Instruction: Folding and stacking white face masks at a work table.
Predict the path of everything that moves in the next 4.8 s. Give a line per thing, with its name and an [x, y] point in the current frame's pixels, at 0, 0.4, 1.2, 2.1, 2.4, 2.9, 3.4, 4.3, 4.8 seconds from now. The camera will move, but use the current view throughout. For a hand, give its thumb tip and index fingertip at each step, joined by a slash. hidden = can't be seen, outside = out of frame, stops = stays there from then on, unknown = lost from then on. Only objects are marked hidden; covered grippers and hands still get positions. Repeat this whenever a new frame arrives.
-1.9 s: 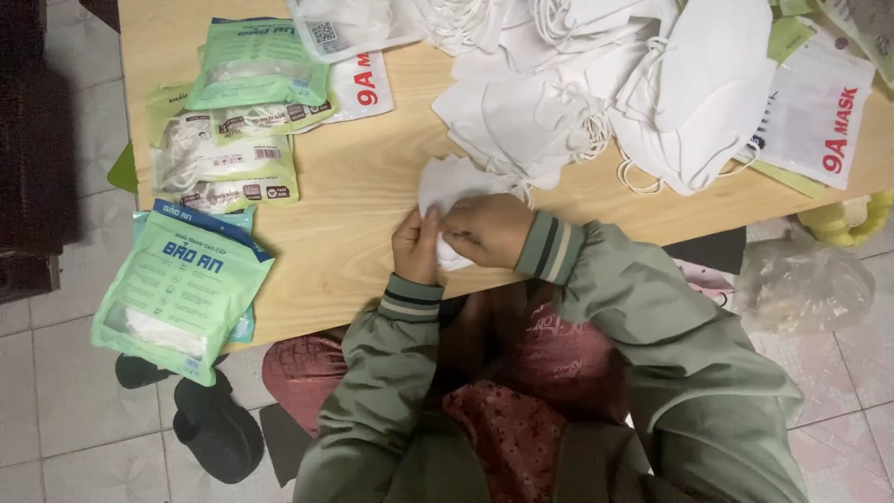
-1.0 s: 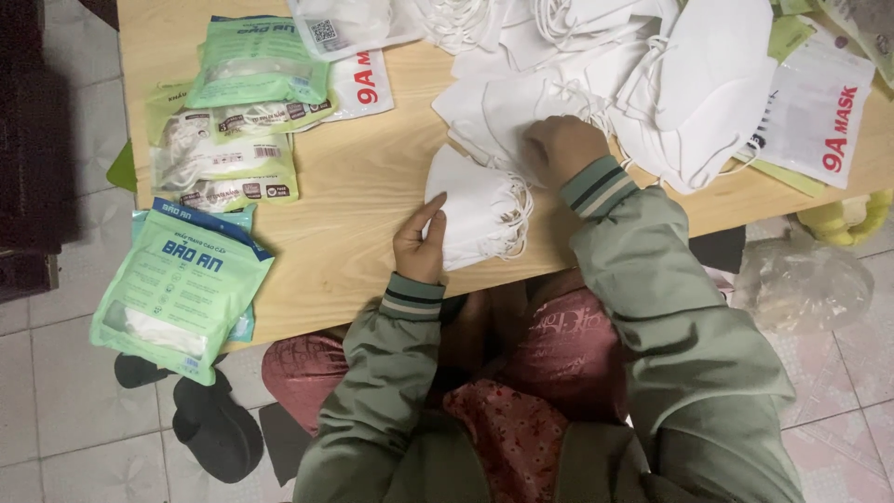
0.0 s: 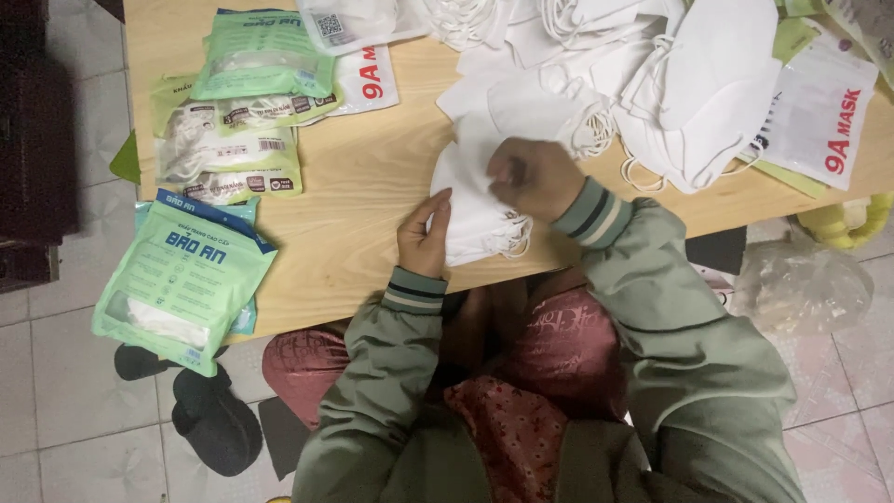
white face mask: [485, 151] [462, 173] hidden hidden hidden hidden hidden hidden hidden
white face mask: hidden [529, 122] [525, 122] [462, 177] [470, 175] hidden hidden hidden hidden
white face mask: hidden hidden hidden [532, 104] [532, 104] [528, 108] [459, 176] [468, 209] [475, 218]
left hand: [443, 206]/[448, 190] [445, 206]/[449, 193] [443, 205]/[428, 176] [432, 208]/[447, 209] [432, 207]/[442, 207] [443, 207]/[448, 222] [436, 201]/[438, 208] [423, 220]/[417, 209] [409, 223]/[412, 217]
right hand: [497, 183]/[490, 169] [467, 211]/[463, 202] [556, 133]/[538, 105] [508, 169]/[484, 129] [535, 172]/[512, 141] [542, 124]/[540, 123] [462, 215]/[455, 209] [492, 196]/[493, 151] [504, 195]/[501, 170]

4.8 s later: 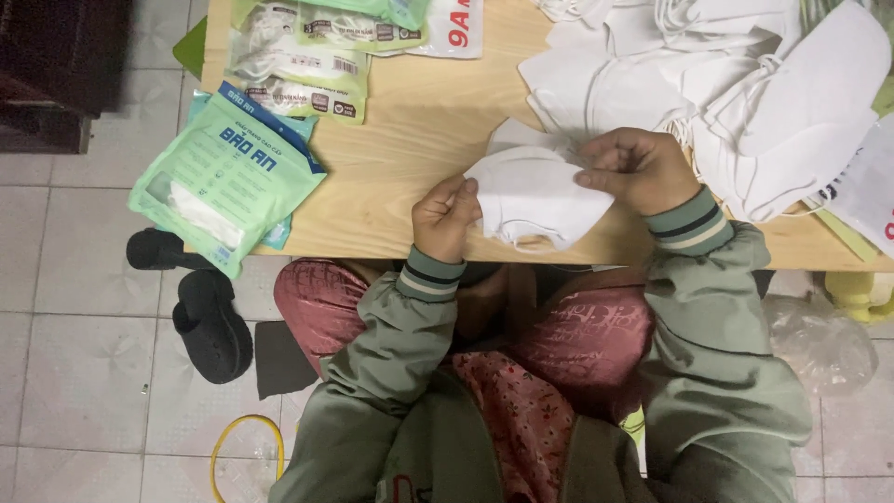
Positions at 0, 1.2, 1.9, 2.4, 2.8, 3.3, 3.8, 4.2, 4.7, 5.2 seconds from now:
stack of folded white masks: [528, 193] [532, 183] [532, 184] [537, 195] [535, 201] [532, 194] [504, 185] [508, 184] stops
white face mask: hidden [624, 101] [625, 99] [548, 192] [548, 215] [562, 220] [554, 166] [537, 164] [517, 169] [514, 174]
left hand: [471, 184]/[474, 179] [490, 174]/[499, 189] [488, 183]/[496, 184] [512, 191]/[523, 186] [515, 197]/[527, 191] [504, 186]/[512, 180] [457, 167]/[461, 156] [443, 162]/[445, 149] [465, 167]/[466, 152] [463, 179]/[463, 165]
right hand: [576, 180]/[581, 154] [628, 133]/[631, 107] [608, 144]/[609, 95] [553, 165]/[547, 159] [540, 187]/[544, 176] [554, 175]/[545, 149] [595, 137]/[594, 117] [587, 142]/[586, 129] [558, 161]/[555, 151] [557, 162]/[552, 152]

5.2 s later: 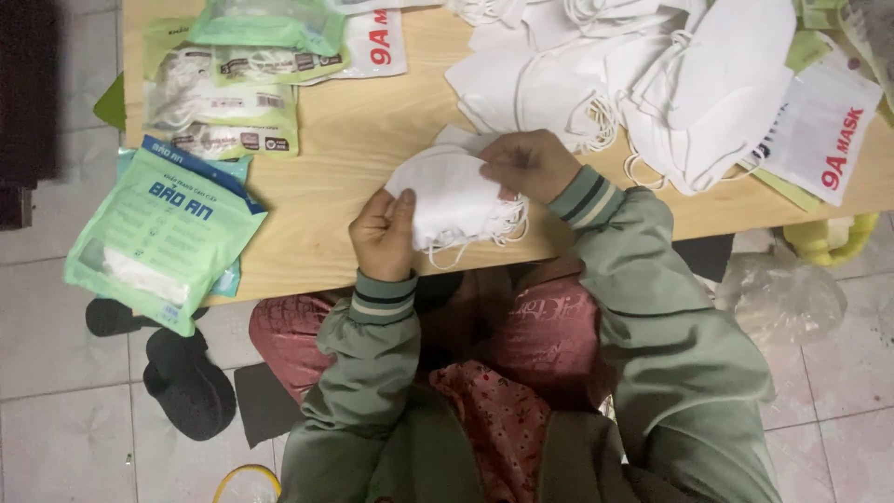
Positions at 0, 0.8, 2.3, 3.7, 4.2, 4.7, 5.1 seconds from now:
stack of folded white masks: [454, 198] [453, 196] [453, 198] [451, 195] [452, 194] [445, 181] [457, 192]
white face mask: [556, 95] [549, 105] [447, 175] hidden hidden hidden hidden
white face mask: hidden hidden [546, 104] [489, 132] [449, 170] hidden hidden
left hand: [402, 201]/[400, 187] [391, 192]/[392, 183] [408, 183]/[406, 170] [391, 190]/[389, 178] [396, 185]/[397, 174] [381, 183]/[382, 171] [398, 186]/[397, 176]
right hand: [486, 172]/[481, 162] [549, 142]/[543, 116] [476, 172]/[468, 164] [549, 109]/[540, 103] [496, 141]/[487, 139] [535, 125]/[532, 104] [531, 151]/[528, 128]

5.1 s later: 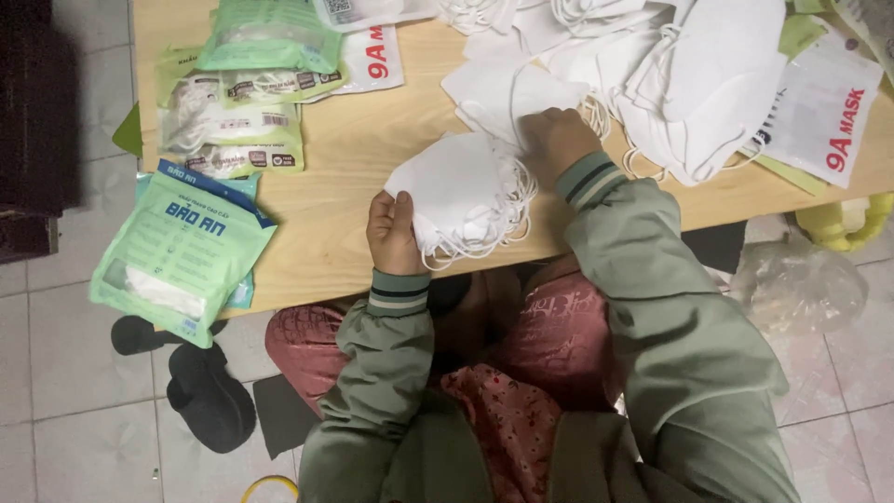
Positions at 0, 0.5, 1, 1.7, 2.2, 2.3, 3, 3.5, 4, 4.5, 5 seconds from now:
stack of folded white masks: [458, 196] [461, 196] [461, 200] [463, 200] [458, 193] [458, 193] [461, 196] [466, 203] [467, 200] [499, 201] [466, 196]
white face mask: [542, 98] [542, 105] [486, 139] [461, 172] hidden hidden hidden hidden hidden hidden hidden
white face mask: hidden hidden hidden [540, 99] [540, 99] [540, 99] [532, 114] [484, 167] [481, 178] [465, 188] hidden
left hand: [400, 193]/[399, 184] [404, 193]/[405, 187] [406, 193]/[406, 182] [414, 186]/[414, 174] [405, 191]/[401, 181] [408, 190]/[402, 181] [413, 197]/[392, 177] [417, 192]/[412, 176] [419, 174]/[429, 166] [469, 162]/[489, 152] [436, 170]/[428, 177]
right hand: [529, 151]/[526, 130] [548, 131]/[538, 124] [546, 101]/[536, 113] [507, 143]/[493, 142] [537, 154]/[534, 124] [537, 156]/[535, 128] [571, 103]/[560, 86] [512, 143]/[499, 143] [496, 153]/[485, 145] [469, 147]/[459, 136] [498, 152]/[491, 138]

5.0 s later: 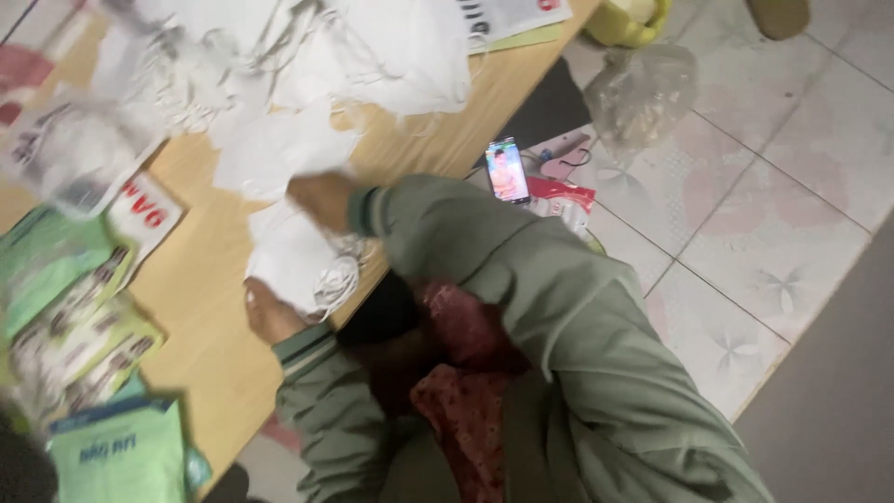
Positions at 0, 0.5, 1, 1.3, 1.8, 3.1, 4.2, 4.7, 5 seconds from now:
stack of folded white masks: [298, 260] [315, 266] [326, 262] [320, 263] [328, 273] [325, 256] [317, 264] [315, 263] [306, 265]
white face mask: hidden [294, 167] [294, 167] [295, 158] [272, 243] hidden hidden hidden hidden
white face mask: hidden hidden hidden hidden [283, 158] [302, 152] [315, 250] hidden hidden
left hand: [245, 266]/[256, 269] [270, 285]/[274, 280] [277, 283]/[282, 277] [272, 283]/[277, 278] [272, 282]/[283, 279] [289, 268]/[283, 263] [285, 268]/[282, 264] [286, 269]/[282, 266] [267, 273]/[266, 269]
right hand: [296, 204]/[285, 195] [363, 177]/[351, 161] [335, 197]/[319, 185] [336, 181]/[320, 173] [316, 190]/[304, 183] [325, 172]/[314, 165] [319, 216]/[320, 214] [322, 202]/[318, 174] [313, 190]/[306, 177]

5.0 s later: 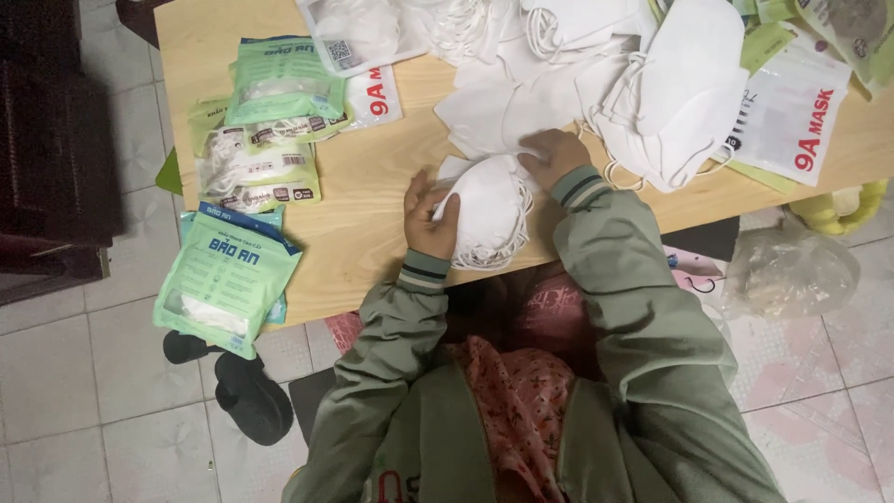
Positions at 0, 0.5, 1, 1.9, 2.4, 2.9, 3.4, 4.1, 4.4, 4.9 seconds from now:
white face mask: [536, 112] [533, 114] [524, 133] [488, 203] hidden hidden hidden hidden hidden hidden
white face mask: [471, 112] [471, 112] [471, 112] [484, 117] [497, 80] hidden hidden hidden hidden hidden
large bundle of white masks: [677, 95] [677, 95] [677, 95] [677, 95] [677, 95] [670, 69] [691, 81] stops
small bunch of white masks: hidden hidden hidden hidden hidden [563, 79] [563, 79] [511, 88] [524, 114] [524, 119]
right hand: [519, 155]/[519, 140] [519, 166]/[527, 142] [551, 125]/[550, 114] [497, 148]/[538, 119] [514, 117]/[552, 97] [689, 59]/[780, 26] [567, 7]/outside [524, 102]/[539, 57] [544, 138]/[561, 80] [554, 137]/[562, 89]

